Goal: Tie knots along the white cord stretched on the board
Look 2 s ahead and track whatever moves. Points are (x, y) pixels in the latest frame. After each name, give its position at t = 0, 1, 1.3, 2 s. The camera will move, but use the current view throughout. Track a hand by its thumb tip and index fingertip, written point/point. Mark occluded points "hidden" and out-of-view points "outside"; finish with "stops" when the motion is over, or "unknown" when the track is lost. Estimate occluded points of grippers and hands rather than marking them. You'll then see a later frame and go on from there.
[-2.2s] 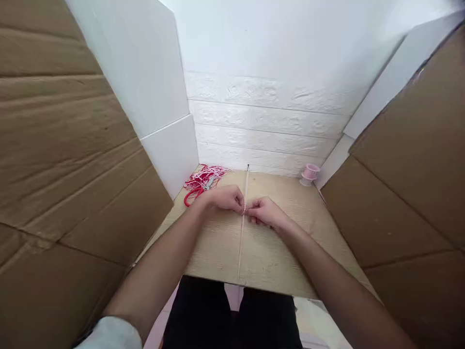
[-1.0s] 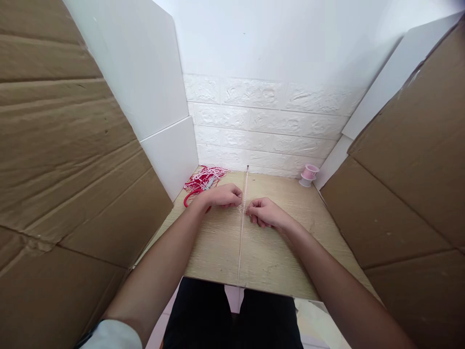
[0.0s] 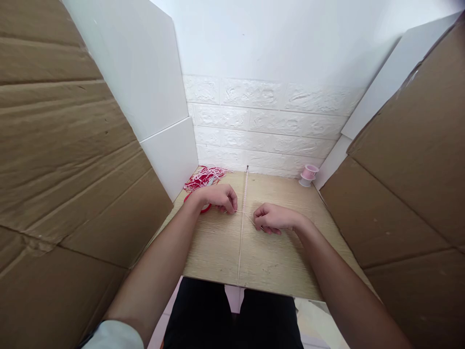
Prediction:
right hand: (261, 227)/(261, 230) (248, 216)/(250, 218) (249, 216)/(254, 219) (251, 213)/(255, 218)

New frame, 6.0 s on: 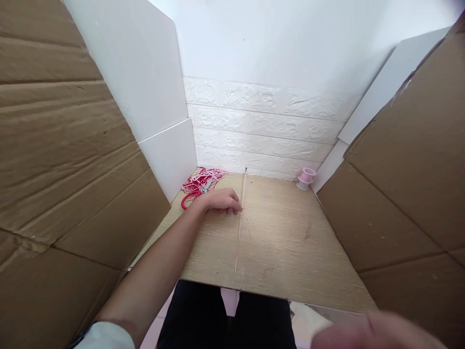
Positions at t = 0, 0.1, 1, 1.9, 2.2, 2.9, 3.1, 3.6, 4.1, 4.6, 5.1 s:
left hand: (242, 212)/(235, 215) (241, 211)/(236, 214) (243, 209)/(237, 212) (239, 209)/(236, 212) (239, 209)/(237, 212) (238, 210)/(236, 213) (238, 209)/(236, 213) (234, 207)/(240, 206) (238, 215)/(239, 212) (241, 218)/(237, 215) (241, 218)/(237, 216)

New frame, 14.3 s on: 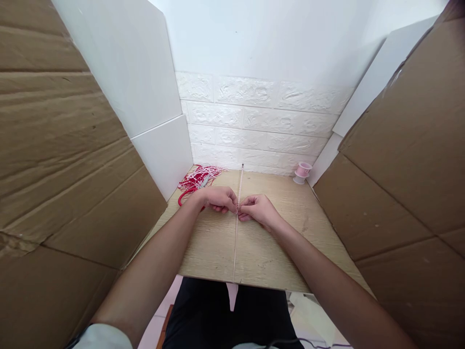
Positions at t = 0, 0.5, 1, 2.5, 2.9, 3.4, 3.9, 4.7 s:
left hand: (238, 214)/(235, 214) (235, 213)/(233, 215) (234, 210)/(235, 211) (233, 209)/(234, 212) (231, 209)/(228, 211) (233, 206)/(232, 208) (233, 207)/(237, 203) (230, 206)/(236, 205)

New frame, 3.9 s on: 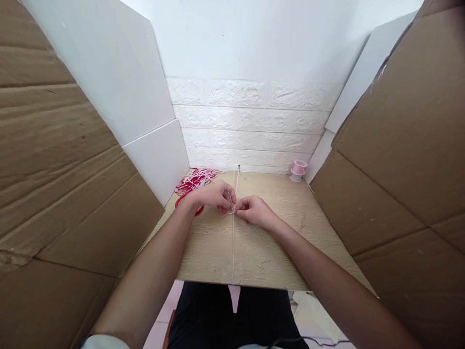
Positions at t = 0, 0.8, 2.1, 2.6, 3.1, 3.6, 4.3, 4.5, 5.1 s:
left hand: (230, 209)/(234, 205) (227, 208)/(234, 206) (225, 208)/(231, 208) (223, 210)/(225, 213) (229, 211)/(230, 212) (233, 213)/(231, 214) (228, 209)/(224, 209) (226, 208)/(222, 208) (231, 199)/(231, 204)
right hand: (238, 214)/(237, 216) (240, 215)/(237, 216) (239, 215)/(237, 216) (243, 219)/(243, 219) (242, 220)/(244, 216) (241, 216)/(244, 218) (245, 213)/(250, 217) (246, 212)/(251, 215) (246, 208)/(249, 208)

